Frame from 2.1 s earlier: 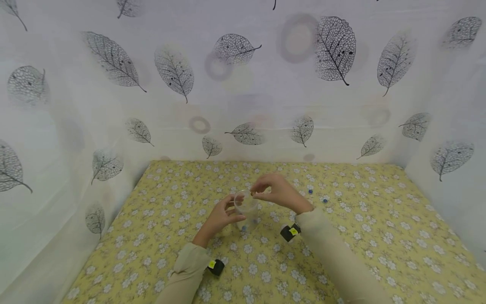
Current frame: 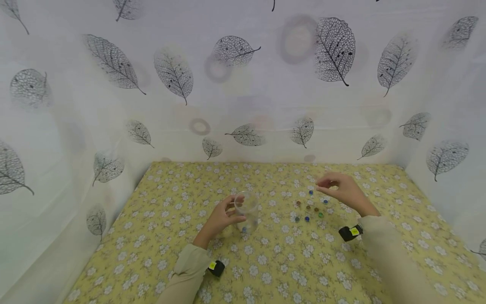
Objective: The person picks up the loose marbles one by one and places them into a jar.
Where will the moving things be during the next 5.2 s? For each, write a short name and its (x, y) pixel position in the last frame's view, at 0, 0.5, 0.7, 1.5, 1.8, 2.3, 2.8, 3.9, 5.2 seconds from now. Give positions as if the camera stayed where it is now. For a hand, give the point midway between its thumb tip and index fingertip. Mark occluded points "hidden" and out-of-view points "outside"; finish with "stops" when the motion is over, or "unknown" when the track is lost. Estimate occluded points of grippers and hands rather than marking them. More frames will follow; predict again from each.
pale clear marble: hidden (337, 200) (337, 200) (337, 200) (337, 199) (338, 199) (338, 198) (305, 181) (251, 195)
right hand: (316, 187) (333, 192) (335, 195) (337, 203) (337, 204) (337, 204) (338, 202) (303, 182) (250, 195)

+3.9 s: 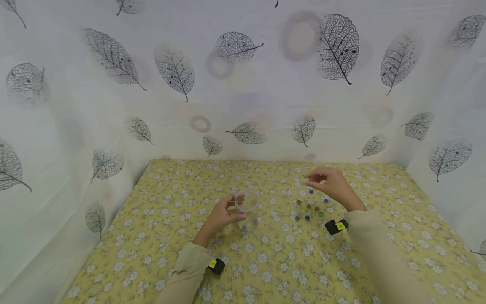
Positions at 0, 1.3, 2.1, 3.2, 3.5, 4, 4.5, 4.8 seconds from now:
pale clear marble: (306, 180) (252, 194) hidden hidden hidden hidden hidden hidden
right hand: (305, 181) (251, 194) (251, 198) (310, 199) (321, 200) stops

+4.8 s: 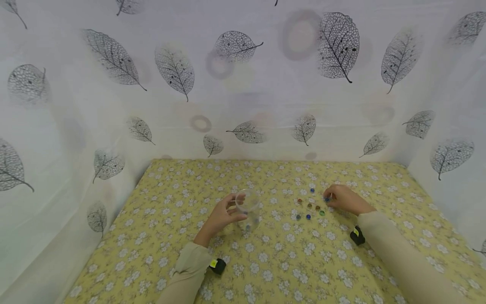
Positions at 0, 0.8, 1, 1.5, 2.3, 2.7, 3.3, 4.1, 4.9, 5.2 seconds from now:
blue glass marble: (327, 199) (328, 199) (328, 199) (331, 193) (307, 183) (288, 182) (266, 184) (254, 190) hidden hidden
right hand: (325, 201) (325, 202) (326, 201) (329, 197) (306, 188) (286, 186) (265, 189) (252, 196) (254, 195) (263, 192)

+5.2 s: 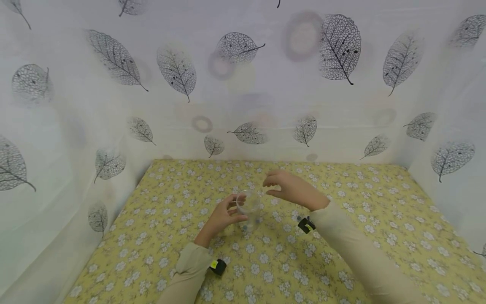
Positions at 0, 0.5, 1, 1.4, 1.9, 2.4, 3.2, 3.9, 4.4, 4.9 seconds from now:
green glass marble: (323, 214) (323, 214) (323, 214) (323, 214) (323, 214) (323, 212) (326, 214) (329, 206) (318, 193) (294, 186)
right hand: (264, 193) (293, 185) (316, 190) (322, 204) (323, 215) (321, 217) (325, 220) (328, 210) (317, 198) (292, 191)

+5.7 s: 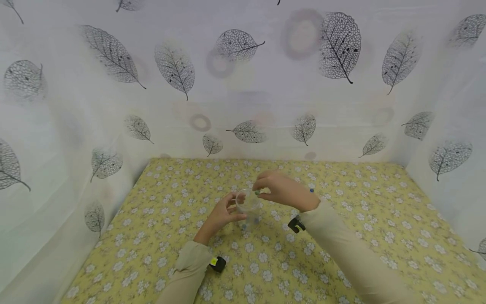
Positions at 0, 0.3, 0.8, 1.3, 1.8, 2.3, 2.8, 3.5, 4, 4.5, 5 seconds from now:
right hand: (255, 196) (253, 198) (253, 198) (254, 197) (263, 191) (291, 187) (310, 198) (315, 209) stops

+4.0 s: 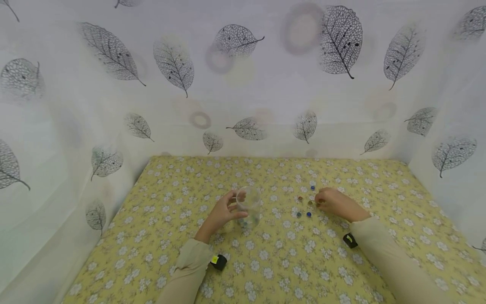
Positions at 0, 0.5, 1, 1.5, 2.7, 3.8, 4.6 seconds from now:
brown glass marble: (318, 203) (317, 203) (317, 204) (317, 202) (290, 181) (253, 189) (252, 190)
right hand: (317, 208) (317, 209) (318, 209) (316, 207) (289, 185) (252, 194) (252, 194)

